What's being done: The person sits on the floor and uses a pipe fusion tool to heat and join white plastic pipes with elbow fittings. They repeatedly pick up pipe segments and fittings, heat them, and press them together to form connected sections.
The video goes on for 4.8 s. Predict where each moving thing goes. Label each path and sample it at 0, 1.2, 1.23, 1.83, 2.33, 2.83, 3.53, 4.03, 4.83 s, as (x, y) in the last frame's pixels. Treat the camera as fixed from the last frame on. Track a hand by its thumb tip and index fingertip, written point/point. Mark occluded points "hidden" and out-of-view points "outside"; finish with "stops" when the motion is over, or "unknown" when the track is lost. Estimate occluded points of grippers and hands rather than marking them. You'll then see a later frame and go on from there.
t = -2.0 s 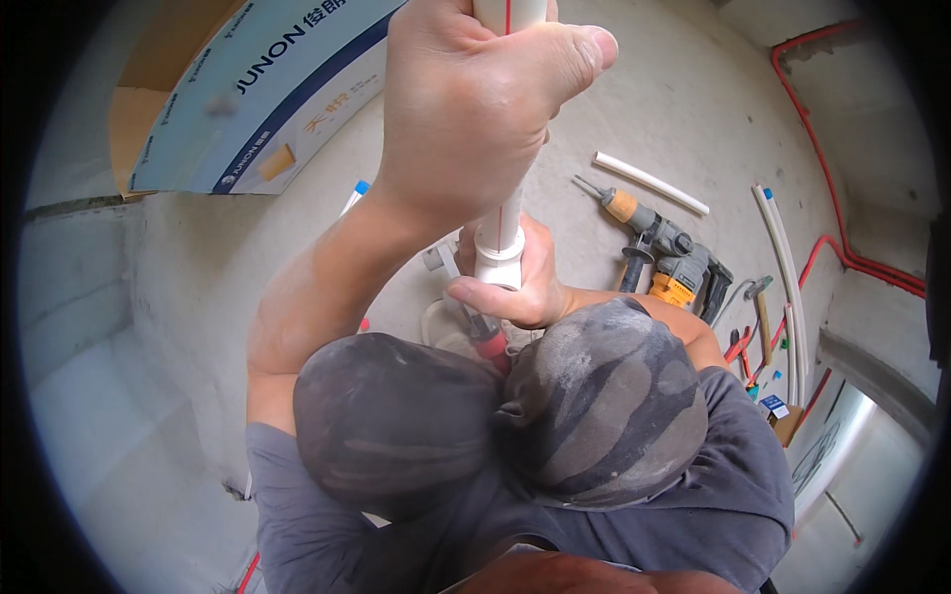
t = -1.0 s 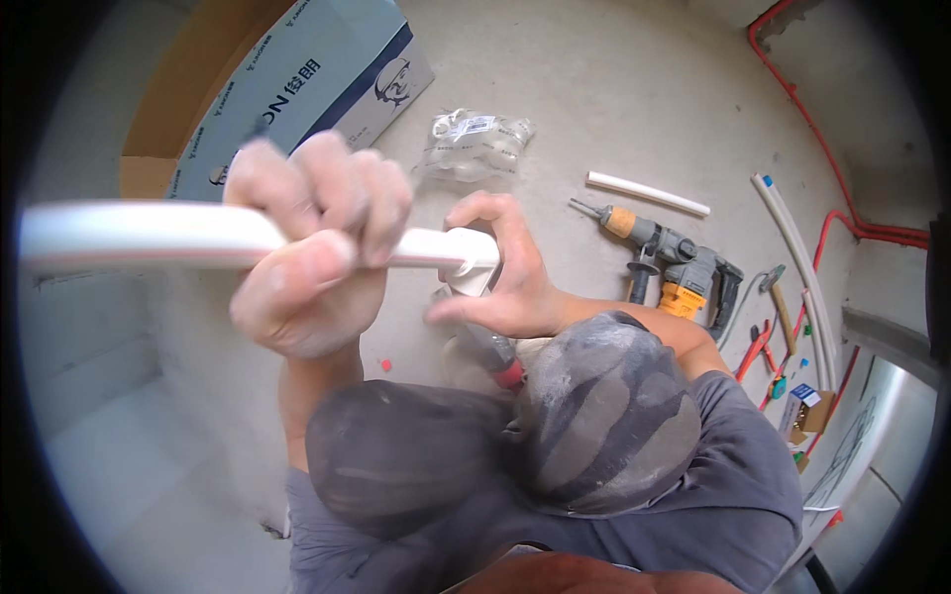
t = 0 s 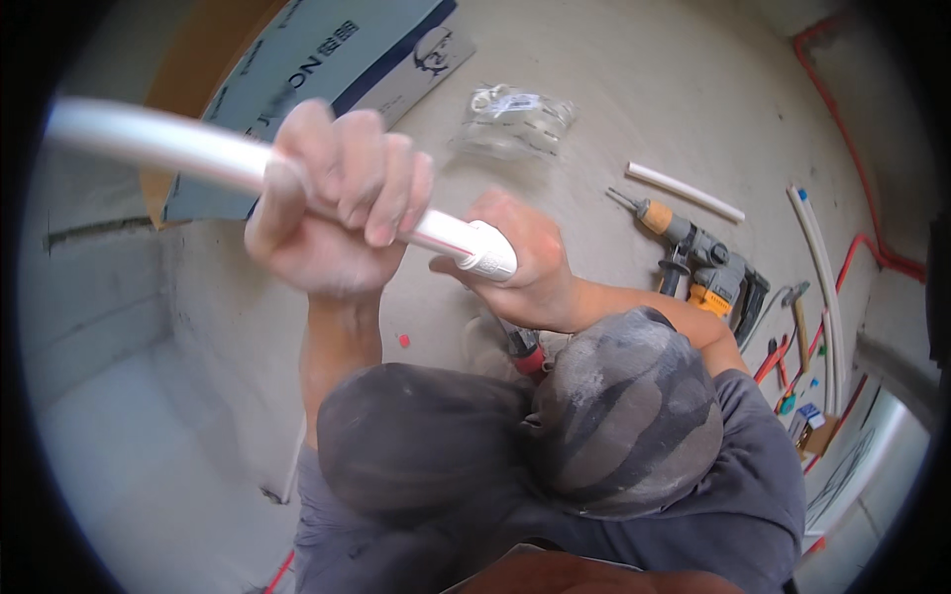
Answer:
long white pipe with attached elbow: (290, 178) (446, 83) (450, 94) (467, 117) (446, 115) (416, 130) (405, 201) (334, 323) (374, 237)
left hand: (275, 165)/(329, 198) (455, 46)/(470, 68) (461, 57)/(466, 78) (506, 115)/(469, 131) (495, 121)/(454, 142) (464, 126)/(441, 146) (477, 196)/(438, 205) (424, 305)/(393, 286) (462, 249)/(430, 215)
right hand: (446, 272)/(462, 237) (472, 302)/(460, 275) (474, 307)/(464, 280) (486, 318)/(474, 293) (471, 322)/(449, 284) (473, 305)/(463, 267) (470, 302)/(454, 255) (440, 295)/(449, 250) (475, 285)/(471, 244)

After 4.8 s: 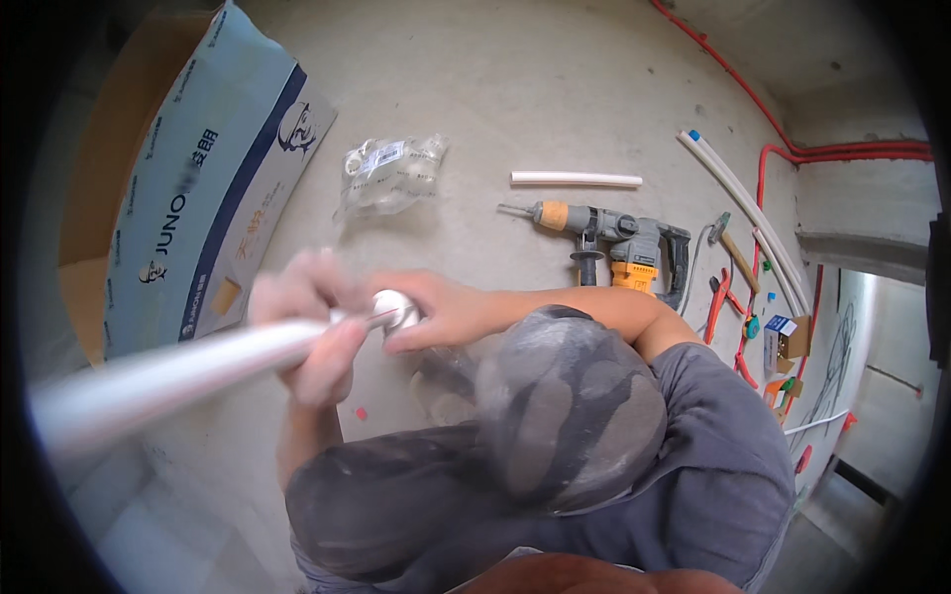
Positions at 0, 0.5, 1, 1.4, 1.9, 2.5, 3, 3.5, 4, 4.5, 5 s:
long white pipe with attached elbow: (282, 345) (504, 63) (495, 69) (498, 83) stops
short white pipe with red stripe: (576, 180) (576, 180) (576, 180) (576, 180) (576, 180) (576, 180) (575, 184) (498, 193) (360, 294) (306, 318) (305, 329)
white plastic elbow fitting: hidden hidden hidden hidden (459, 184) (366, 278) (371, 273) (371, 273) (371, 273) (371, 273) (367, 251)
left hand: (353, 339)/(316, 316) (302, 287)/(286, 269) (327, 319)/(320, 323) (336, 286)/(329, 292) (329, 310)/(325, 314) (380, 288)/(367, 257) (365, 265)/(358, 242) (390, 257)/(402, 202) (349, 304)/(347, 300) (303, 329)/(305, 322) (306, 339)/(307, 326)
right hand: (392, 352)/(374, 315) (542, 138)/(542, 131) (562, 136)/(575, 120) (429, 182)/(406, 171) (451, 197)/(456, 175) (563, 174)/(556, 168) (552, 184)/(550, 177) (455, 221)/(448, 213) (389, 272)/(392, 264) (435, 226)/(438, 221) (391, 280)/(374, 267)

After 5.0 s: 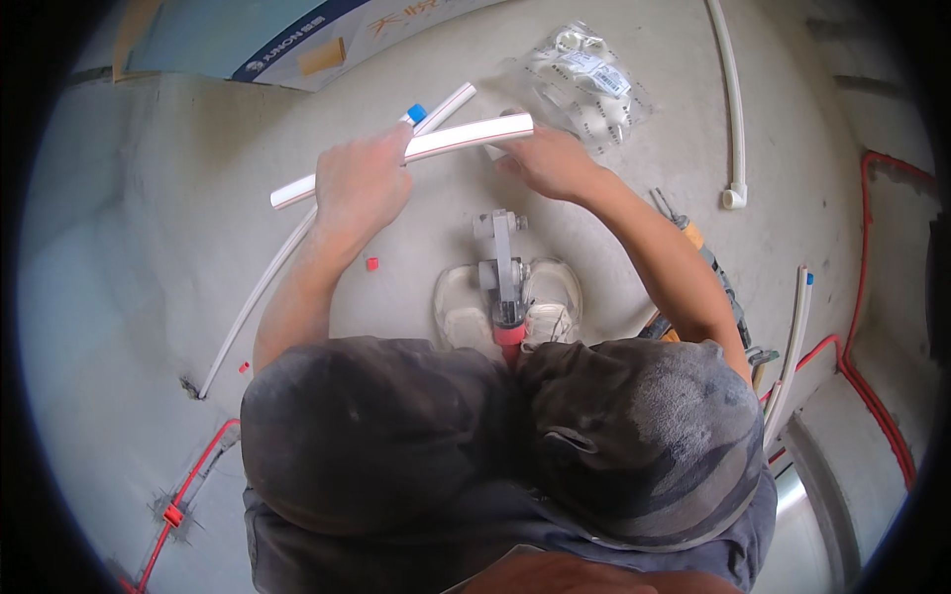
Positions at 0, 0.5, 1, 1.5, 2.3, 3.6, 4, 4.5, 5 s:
short white pipe with red stripe: (398, 153) (402, 158) (405, 144) (421, 156) (441, 182) (418, 124) (407, 131) (424, 111) (422, 155)
white plastic elbow fitting: (508, 122) (535, 132) (570, 147) (569, 190) (565, 175) (560, 189) (557, 193) (558, 192) (570, 223)
left hand: (386, 162)/(396, 150) (412, 166)/(414, 158) (441, 157)/(416, 132) (450, 167)/(453, 124) (478, 184)/(485, 162) (436, 155)/(413, 132) (440, 153)/(399, 142) (464, 176)/(470, 154) (491, 191)/(490, 175)
right hand: (510, 167)/(501, 142) (511, 147)/(506, 118) (586, 130)/(573, 130) (559, 141)/(533, 117) (577, 134)/(544, 132) (558, 189)/(557, 176) (556, 191)/(553, 179) (557, 190)/(554, 179) (552, 196)/(543, 185)

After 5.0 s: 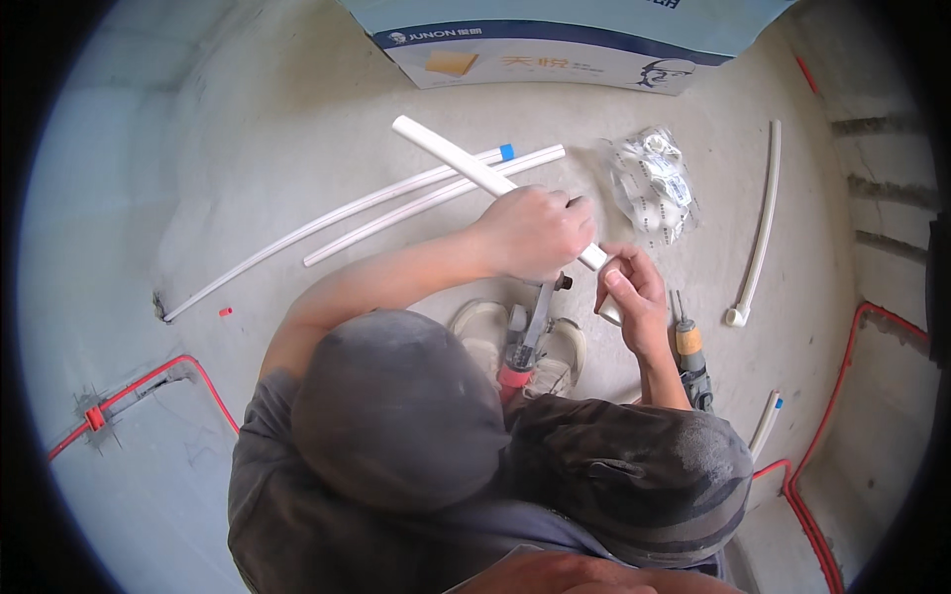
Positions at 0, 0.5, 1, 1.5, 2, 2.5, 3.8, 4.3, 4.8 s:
short white pipe with red stripe: (508, 192) (498, 188) (506, 201) (422, 240) (438, 257) (427, 297) (420, 293) (430, 285) (448, 275)
white plastic elbow fitting: (614, 297) (617, 260) (620, 256) (592, 303) (580, 298) (563, 339) (578, 333) (593, 346) (612, 349)
left hand: (559, 247)/(563, 234) (586, 240)/(580, 227) (572, 229)/(580, 200) (476, 269)/(470, 245) (485, 283)/(476, 264) (472, 326)/(458, 311) (464, 309)/(448, 300) (466, 293)/(456, 285) (479, 279)/(474, 271)
right hand: (609, 270)/(600, 258) (622, 240)/(610, 224) (638, 219)/(607, 218) (597, 298)/(586, 285) (581, 299)/(566, 296) (566, 332)/(546, 336) (581, 328)/(549, 326) (607, 344)/(576, 347) (601, 321)/(595, 325)

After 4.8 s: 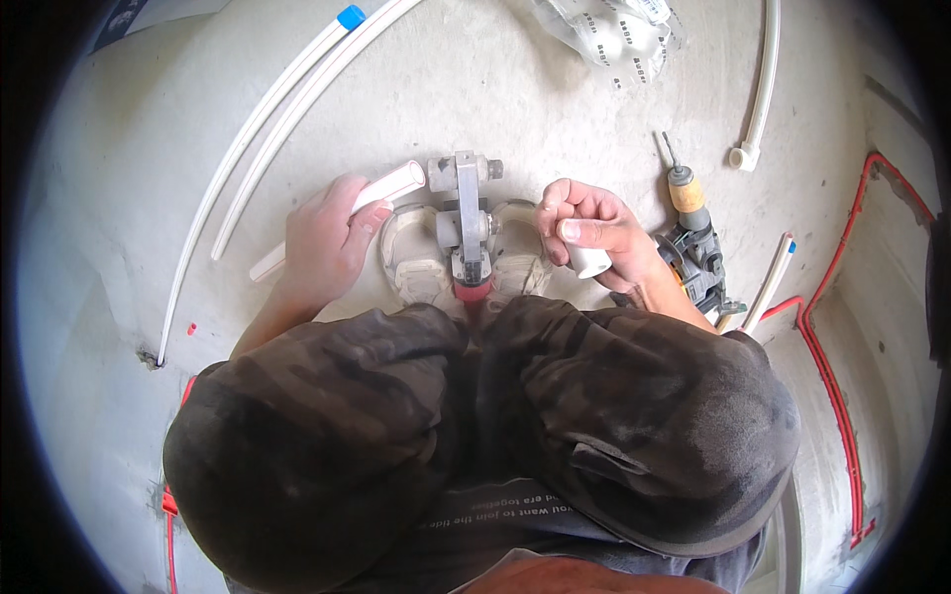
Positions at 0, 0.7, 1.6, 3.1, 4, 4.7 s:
short white pipe with red stripe: (337, 218) (333, 222) (329, 220) (326, 218) (329, 192) (395, 210)
white plastic elbow fitting: (587, 255) hidden (561, 203) (554, 207) (608, 218) (550, 249)
left hand: (378, 204)/(369, 193) (379, 206)/(366, 198) (378, 197)/(362, 191) (376, 193)/(360, 191) (361, 184)/(352, 177) (471, 199)/(457, 176)
right hand: (564, 218)/(556, 223) (528, 216)/(542, 224) (523, 173)/(525, 178) (505, 200)/(514, 199) (575, 173)/(564, 166) (496, 178)/(482, 179)

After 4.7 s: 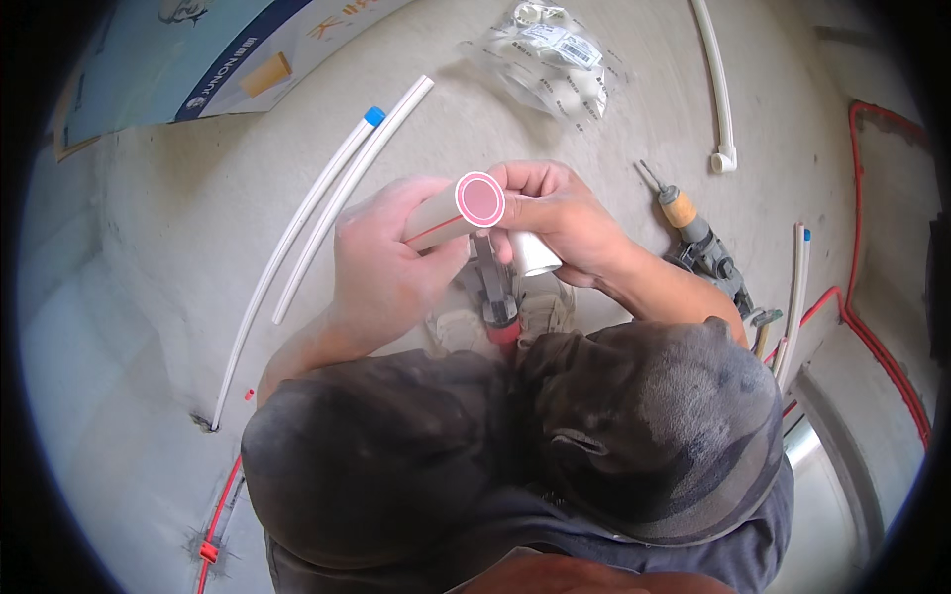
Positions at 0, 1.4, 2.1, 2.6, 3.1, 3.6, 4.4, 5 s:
short white pipe with red stripe: (416, 232) (426, 234) (342, 255) (381, 290) (435, 249) (398, 305) (388, 300) (392, 300)
white plastic elbow fitting: (532, 251) (554, 249) (570, 220) (542, 275) (532, 133) (566, 210) (538, 269) (538, 272)
left hand: (466, 220)/(455, 205) (466, 218)/(459, 205) (405, 243)/(370, 243) (434, 298)/(422, 281) (470, 232)/(469, 247) (425, 416)/(457, 335) (445, 300)/(425, 296) (452, 302)/(432, 296)
right hand: (481, 203)/(476, 210) (524, 198)/(469, 212) (579, 197)/(551, 203) (538, 273)/(531, 270) (582, 123)/(507, 120) (577, 204)/(550, 203) (533, 270)/(520, 268) (531, 280)/(522, 269)

